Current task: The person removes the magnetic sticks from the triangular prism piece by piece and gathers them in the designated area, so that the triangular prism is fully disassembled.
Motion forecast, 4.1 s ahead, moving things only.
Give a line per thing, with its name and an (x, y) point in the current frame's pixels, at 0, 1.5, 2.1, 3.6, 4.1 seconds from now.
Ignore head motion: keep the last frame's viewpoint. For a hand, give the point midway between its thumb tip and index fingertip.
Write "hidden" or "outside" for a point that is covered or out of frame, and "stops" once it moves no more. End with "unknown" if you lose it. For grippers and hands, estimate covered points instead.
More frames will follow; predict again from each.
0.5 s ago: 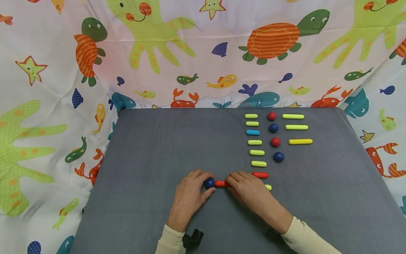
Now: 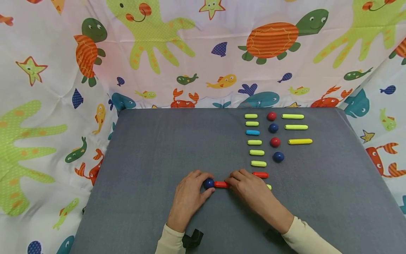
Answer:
right hand: (230, 183) (278, 171) (276, 172) (218, 187) (217, 185)

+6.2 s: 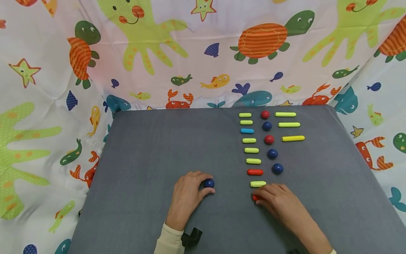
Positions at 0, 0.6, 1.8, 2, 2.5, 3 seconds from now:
dark blue magnetic ball: (208, 183) (207, 183) hidden hidden (245, 176) (279, 181)
right hand: (255, 198) (244, 192) (209, 187) (212, 189) (244, 178) (276, 181)

